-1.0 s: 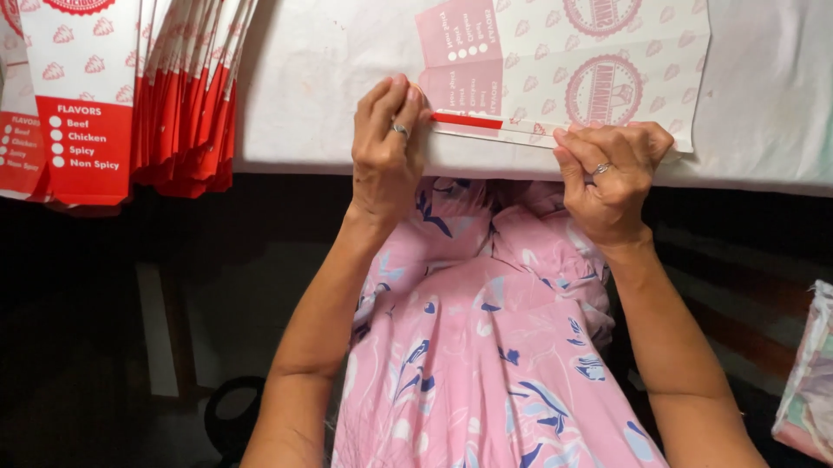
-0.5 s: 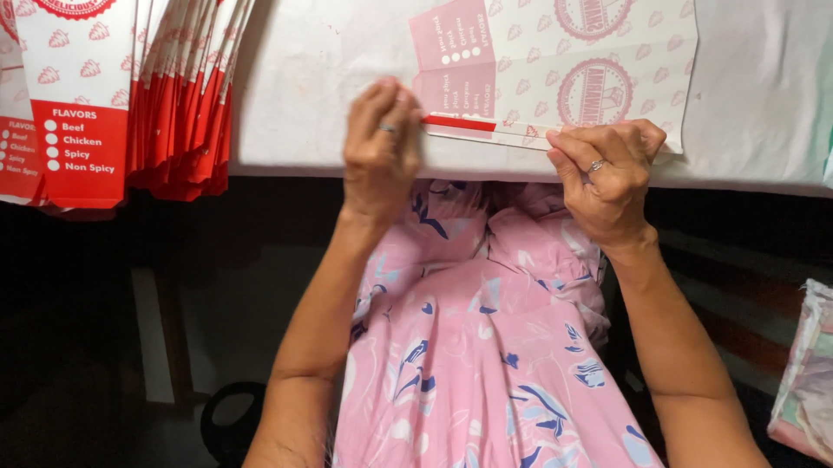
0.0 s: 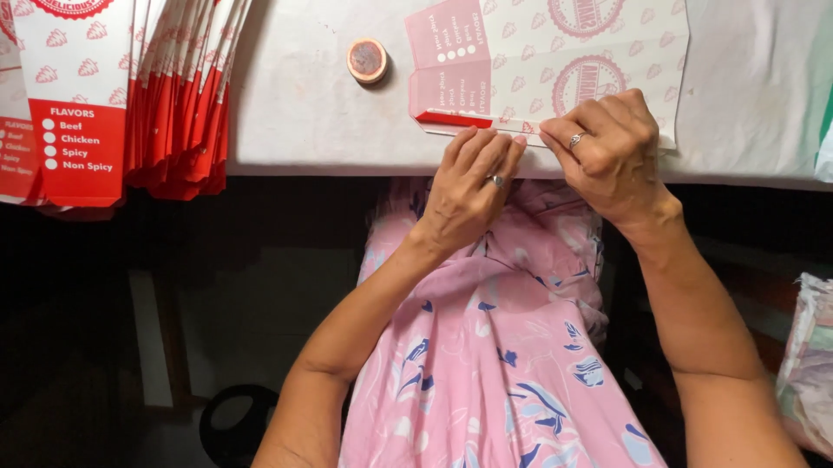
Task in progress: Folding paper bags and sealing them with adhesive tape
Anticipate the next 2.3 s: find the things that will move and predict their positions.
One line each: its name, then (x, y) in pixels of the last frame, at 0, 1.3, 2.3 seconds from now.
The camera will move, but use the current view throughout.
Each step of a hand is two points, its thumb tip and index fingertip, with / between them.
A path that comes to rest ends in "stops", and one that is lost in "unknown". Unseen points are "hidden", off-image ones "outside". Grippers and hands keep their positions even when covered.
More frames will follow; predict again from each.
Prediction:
red and white printed paper bag: (547, 68) (545, 62) (567, 78)
left hand: (511, 164)/(522, 139) (547, 152)/(528, 102) (477, 89)/(477, 101)
right hand: (541, 123)/(554, 131) (575, 18)/(597, 28) (596, 115)/(594, 123)

